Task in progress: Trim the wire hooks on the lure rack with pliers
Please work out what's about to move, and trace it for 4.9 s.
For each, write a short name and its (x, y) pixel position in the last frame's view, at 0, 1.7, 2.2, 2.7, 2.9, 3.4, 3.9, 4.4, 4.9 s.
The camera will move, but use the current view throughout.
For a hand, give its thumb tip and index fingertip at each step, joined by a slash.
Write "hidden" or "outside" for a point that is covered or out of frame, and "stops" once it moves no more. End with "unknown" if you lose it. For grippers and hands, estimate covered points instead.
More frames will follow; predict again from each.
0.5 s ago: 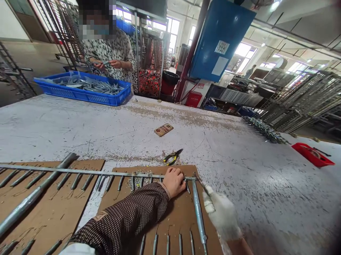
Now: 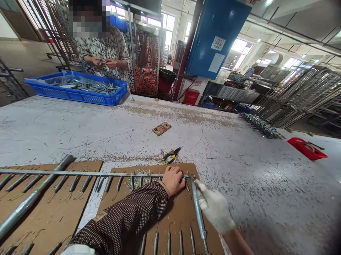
metal lure rack with wire hooks: (29, 203) (40, 192) (39, 194) (45, 190) (47, 188) (47, 186) stops
metal ring wrench: (200, 188) hidden hidden (211, 217) (211, 216) (212, 199) (206, 191) (208, 190) (209, 193)
left hand: (184, 180)/(181, 180) (178, 182)/(179, 185) (175, 185)/(172, 186) (186, 188)/(186, 187) (189, 187)/(188, 184) (191, 180)/(187, 182) (192, 180)/(188, 182) stops

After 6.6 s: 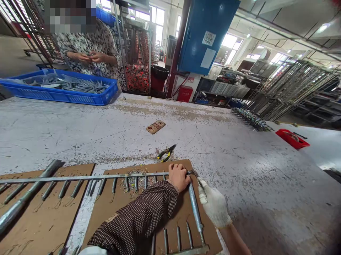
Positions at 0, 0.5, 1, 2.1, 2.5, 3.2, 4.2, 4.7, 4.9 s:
metal ring wrench: (200, 186) (205, 178) (203, 186) (206, 177) (200, 183) (200, 184) (200, 183) (200, 182) (206, 179)

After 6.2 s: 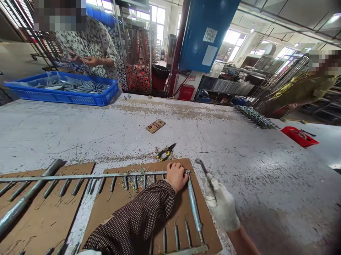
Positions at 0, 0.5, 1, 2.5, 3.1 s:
metal ring wrench: (208, 177) (201, 186) (200, 183) (204, 175) (204, 176)

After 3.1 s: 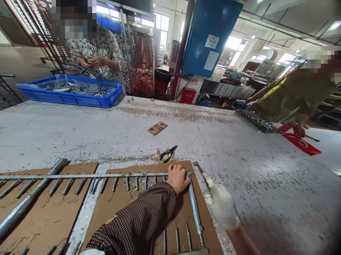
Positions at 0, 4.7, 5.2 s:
metal lure rack with wire hooks: (29, 198) (22, 229) (22, 229)
metal ring wrench: (206, 178) (224, 216) (224, 216)
left hand: (187, 178)/(185, 178) outside unknown

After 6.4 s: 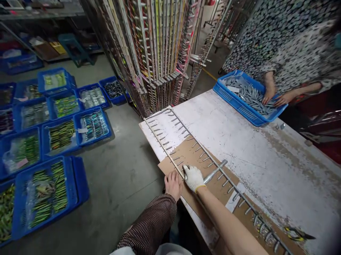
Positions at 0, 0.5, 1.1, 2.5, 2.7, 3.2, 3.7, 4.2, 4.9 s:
right hand: (185, 174)/(183, 166) (182, 174)/(182, 168) (180, 172)/(181, 166) (178, 172)/(179, 164) (178, 173)/(179, 164) (179, 173)/(179, 165) (177, 173)/(180, 165) (177, 172)/(180, 165) (241, 218)/(240, 212)

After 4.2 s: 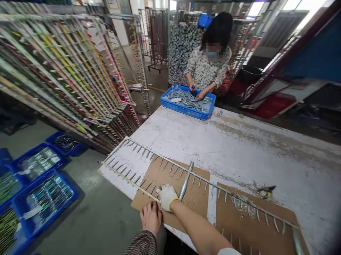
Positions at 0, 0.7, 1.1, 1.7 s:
metal lure rack with wire hooks: (184, 188) (184, 188) (185, 185) (191, 180)
left hand: (158, 211)/(157, 202) (161, 206)/(161, 206) (181, 190)/(176, 185) (185, 179)/(182, 178)
right hand: (157, 203)/(158, 192) (229, 213)/(227, 206) (241, 219)/(238, 212) outside

